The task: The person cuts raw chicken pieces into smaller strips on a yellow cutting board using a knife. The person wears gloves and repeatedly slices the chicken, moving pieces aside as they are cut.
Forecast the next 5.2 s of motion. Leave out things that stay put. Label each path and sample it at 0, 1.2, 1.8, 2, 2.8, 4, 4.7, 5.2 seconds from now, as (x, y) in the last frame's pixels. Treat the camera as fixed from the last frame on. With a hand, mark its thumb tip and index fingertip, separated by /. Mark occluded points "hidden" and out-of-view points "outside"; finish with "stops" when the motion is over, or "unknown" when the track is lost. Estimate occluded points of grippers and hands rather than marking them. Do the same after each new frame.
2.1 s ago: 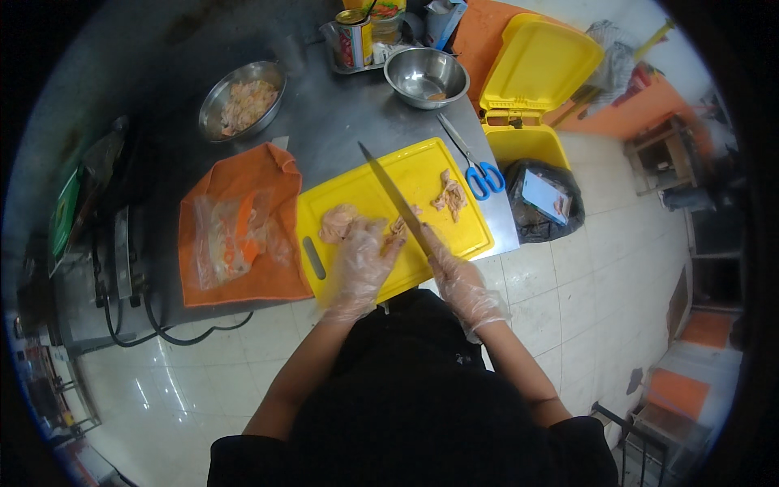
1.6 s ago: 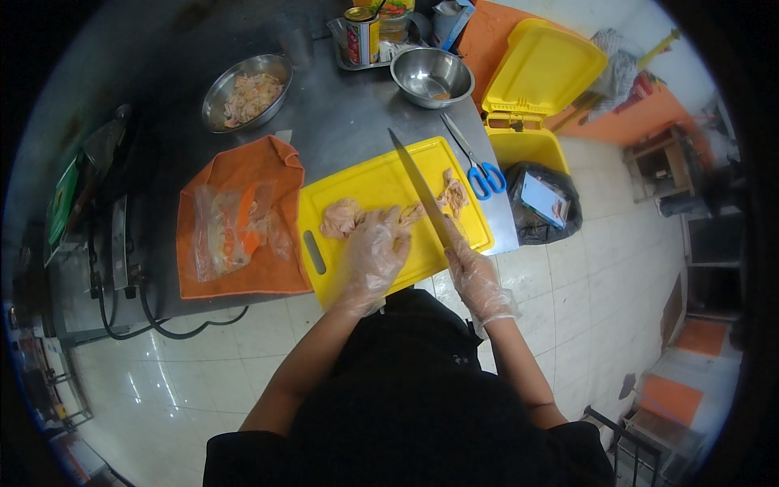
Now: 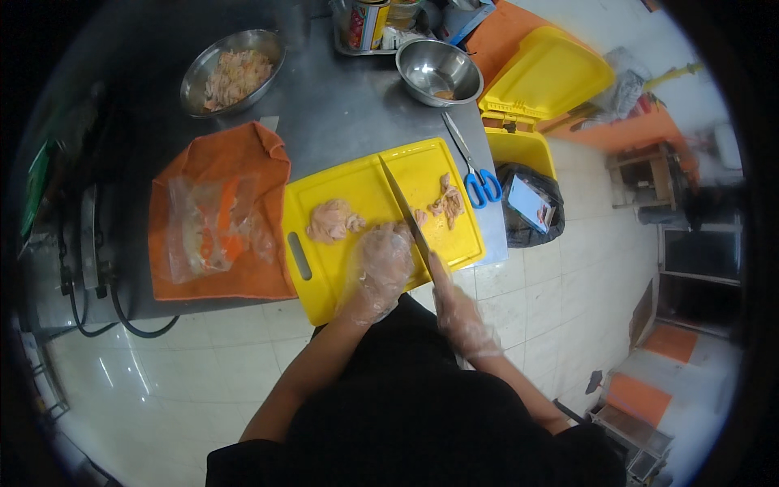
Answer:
large knife with yellow handle: (414, 226) (413, 225) (452, 203) (454, 209) (390, 237) (435, 206) (428, 150) (424, 161)
large piece of raw chicken skin: (332, 220) (332, 220) (332, 220) (332, 220) (323, 212) (374, 224) (360, 200) (372, 203)
left hand: (405, 245)/(404, 233) (401, 244)/(401, 234) (405, 232)/(401, 218) (410, 239)/(410, 213) (354, 213)/(346, 211) (393, 223)/(394, 220) (383, 208)/(377, 186) (393, 203)/(396, 208)
right hand: (432, 279)/(426, 236) (430, 272)/(424, 230) (462, 238)/(464, 204) (460, 255)/(463, 216) (409, 284)/(410, 257) (415, 256)/(416, 241) (419, 192)/(421, 193) (414, 207)/(430, 188)

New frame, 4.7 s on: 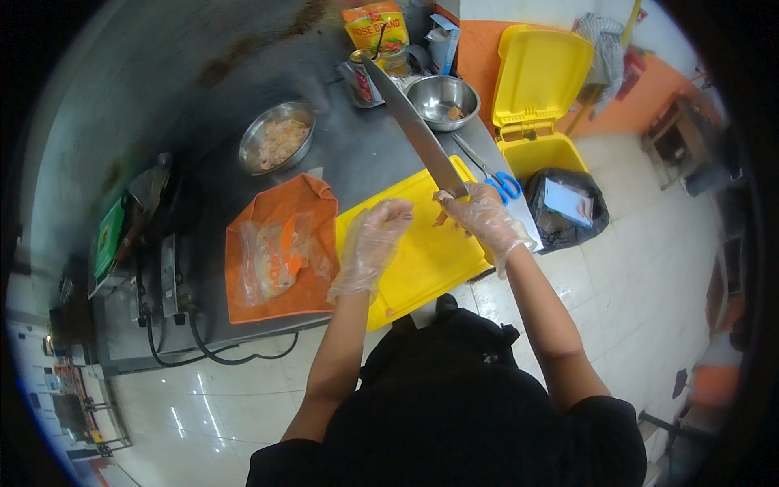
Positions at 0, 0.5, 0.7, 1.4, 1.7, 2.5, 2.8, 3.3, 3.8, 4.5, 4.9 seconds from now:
large knife with yellow handle: (438, 164) (440, 175) (459, 189) (448, 224) (439, 233) (417, 197) (422, 200) (438, 218) (414, 194) (417, 194) (412, 188)
large piece of raw chicken skin: (392, 215) (398, 212) (391, 219) (371, 241) stops
long raw chicken strip: (443, 215) (441, 211) (435, 218) (415, 243) (428, 229) (427, 232) (425, 229) stops
left hand: (411, 218)/(405, 203) (413, 209)/(419, 214) (424, 192)/(420, 207) (399, 276)/(392, 273) (432, 251)/(428, 241) (434, 243)/(431, 236) (429, 237)/(427, 229) (431, 239)/(431, 231) (432, 237)/(431, 235) stops
right hand: (438, 199)/(445, 203) (438, 213)/(454, 198) (453, 219)/(468, 202) (470, 273)/(466, 235) (467, 287)/(457, 249) (440, 235)/(432, 204) (446, 244)/(439, 214) (466, 258)/(453, 227) (445, 241)/(432, 208) (443, 236)/(430, 202) (437, 234)/(428, 200)

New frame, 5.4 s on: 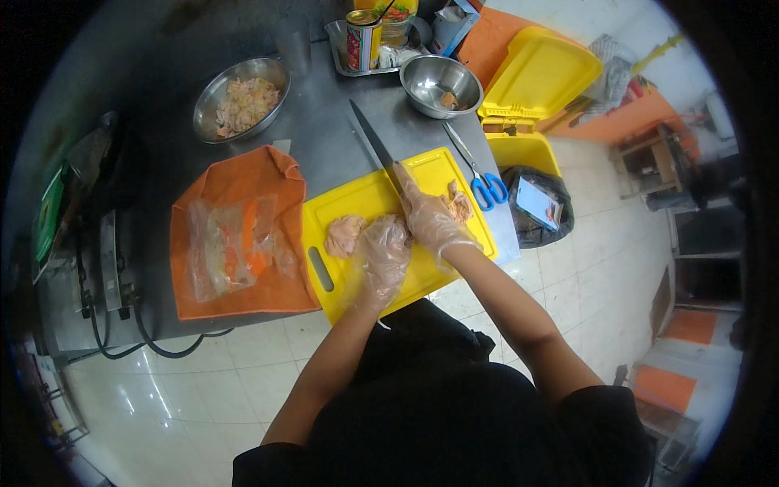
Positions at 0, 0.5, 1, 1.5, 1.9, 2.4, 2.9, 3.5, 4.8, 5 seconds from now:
large knife with yellow handle: (388, 166) (449, 217) (452, 233) (416, 237) (452, 240) (454, 256) (462, 288) (443, 249) (423, 232) (417, 217)
long raw chicken strip: (403, 226) (406, 223) (419, 214) (417, 231) stops
left hand: (407, 231)/(405, 230) (403, 221)/(399, 224) (418, 214)/(410, 210) (389, 238)/(389, 231) (394, 270)/(399, 262) (401, 273)/(404, 257) (413, 291)/(419, 267) (423, 297)/(418, 291) (420, 262)/(427, 245) (420, 268)/(426, 250)
right hand: (410, 213)/(405, 178) (454, 258)/(454, 224) (457, 276)/(460, 242) (436, 288)/(434, 252) (462, 295)/(463, 258) (466, 309)/(468, 272) (479, 337)/(479, 304) (461, 296)/(460, 260) (440, 297)/(439, 258) (437, 285)/(434, 244)

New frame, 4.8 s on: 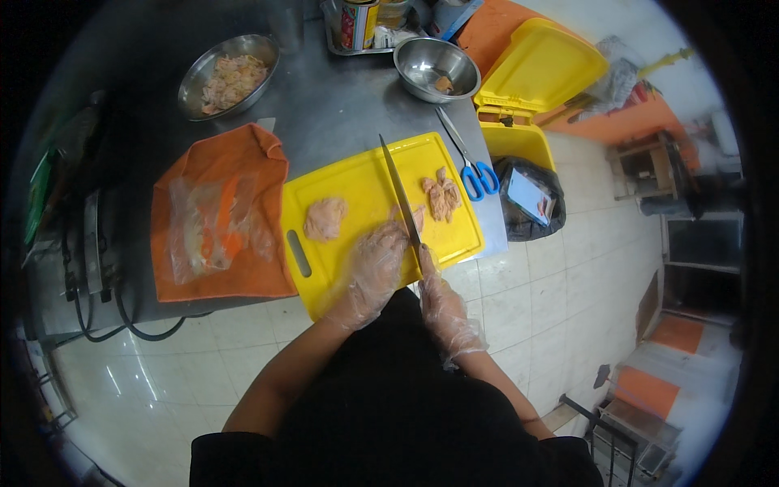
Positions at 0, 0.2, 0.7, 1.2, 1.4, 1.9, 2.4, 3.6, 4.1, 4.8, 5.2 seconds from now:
large knife with yellow handle: (408, 219) (402, 202) (401, 196) (410, 228) (391, 172) (386, 160) (468, 204) (414, 203) (468, 223) (437, 226) (442, 208)
pile of cut chicken strips: (441, 195) (441, 195) (441, 195) (441, 195) (441, 195) (441, 195) (441, 195) (350, 179) (197, 30) (233, 79) (233, 79)
left hand: (403, 250)/(411, 232) (403, 256)/(410, 238) (402, 255)/(408, 240) (398, 250)/(402, 236) (396, 249)/(403, 235) (390, 245)/(397, 235) (382, 240)/(379, 226) (331, 164)/(350, 159) (169, 13)/(198, 1) (343, 214)/(331, 212) (331, 203)/(337, 201)
right hand: (422, 287)/(423, 246) (420, 274)/(419, 231) (425, 269)/(423, 226) (425, 270)/(424, 230) (416, 234)/(414, 195) (407, 208)/(404, 170) (463, 243)/(471, 205) (423, 270)/(430, 225) (459, 279)/(471, 244) (440, 268)/(447, 256) (452, 242)/(461, 229)

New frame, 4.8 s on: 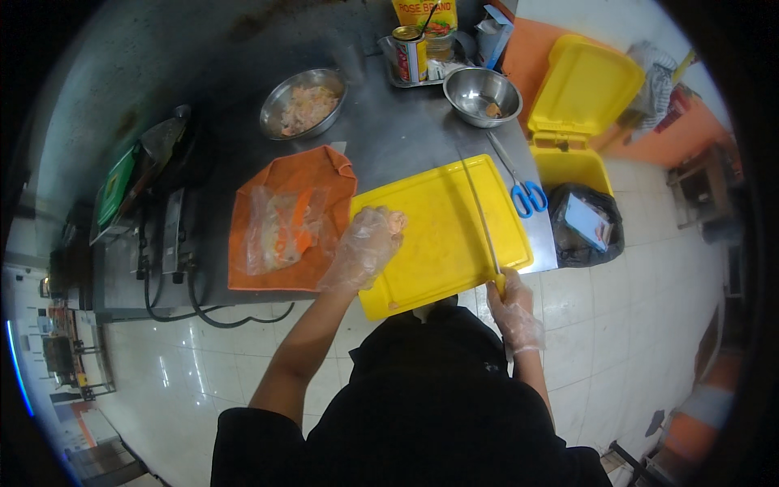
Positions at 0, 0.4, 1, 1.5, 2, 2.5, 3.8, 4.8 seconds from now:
large knife with yellow handle: (488, 241) (493, 224) stops
large piece of raw chicken skin: (392, 224) (388, 221) (409, 227) (399, 220) (448, 225) (436, 214) (404, 219) (396, 211)
small raw chicken scrap: hidden hidden hidden hidden (385, 210) (380, 228) stops
left hand: (402, 226)/(393, 225) (389, 212)/(397, 213) (388, 216)/(396, 211) (398, 196)/(404, 199) (391, 203)/(388, 217) (446, 222)/(448, 215) (388, 197)/(393, 198) (364, 187)/(372, 185)
right hand: (491, 282)/(499, 272) (503, 258)/(512, 245) (431, 226)/(429, 218) (430, 223)/(435, 211) (459, 188)/(443, 204) (447, 193)/(421, 186) (405, 220)/(407, 209) (414, 219)/(412, 223)

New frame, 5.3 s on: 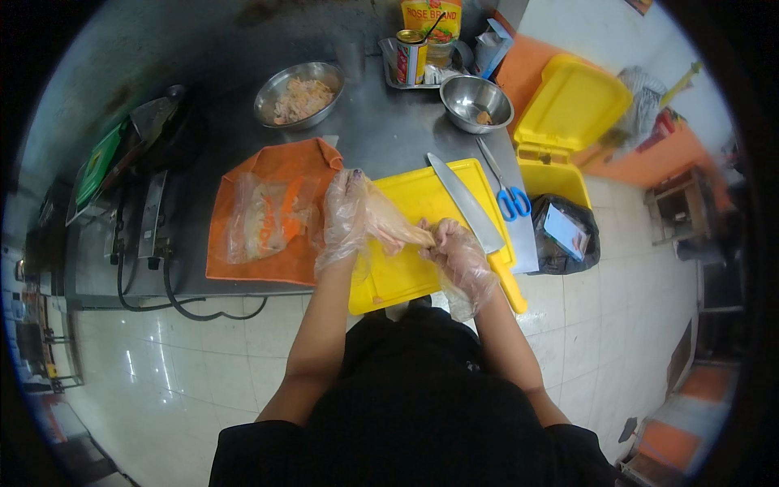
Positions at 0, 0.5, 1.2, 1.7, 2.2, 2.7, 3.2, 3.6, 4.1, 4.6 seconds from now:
large knife with yellow handle: (483, 226) (483, 226) (483, 226) (483, 226) (483, 226) (483, 226) (482, 228) (465, 228) (433, 259) (439, 252)
large piece of raw chicken skin: (387, 222) (340, 209) (405, 221) (437, 225) (434, 233) (426, 217) (425, 232) (425, 232) (434, 234) (433, 234)
left hand: (359, 174)/(365, 177) (345, 187)/(339, 180) (379, 182)/(385, 172) (411, 204)/(421, 202) (401, 198)/(404, 203) (396, 194)/(402, 198) (383, 221)/(374, 221) (416, 245)/(415, 234) (424, 249)/(423, 238) (419, 253)/(423, 240)
right hand: (425, 234)/(425, 237) (403, 257)/(401, 247) (427, 194)/(416, 196) (457, 199)/(444, 199) (473, 199)/(464, 197) (446, 188)/(440, 183) (488, 266)/(492, 242) (469, 282)/(475, 241) (438, 329)/(444, 289) (434, 294)/(443, 253)

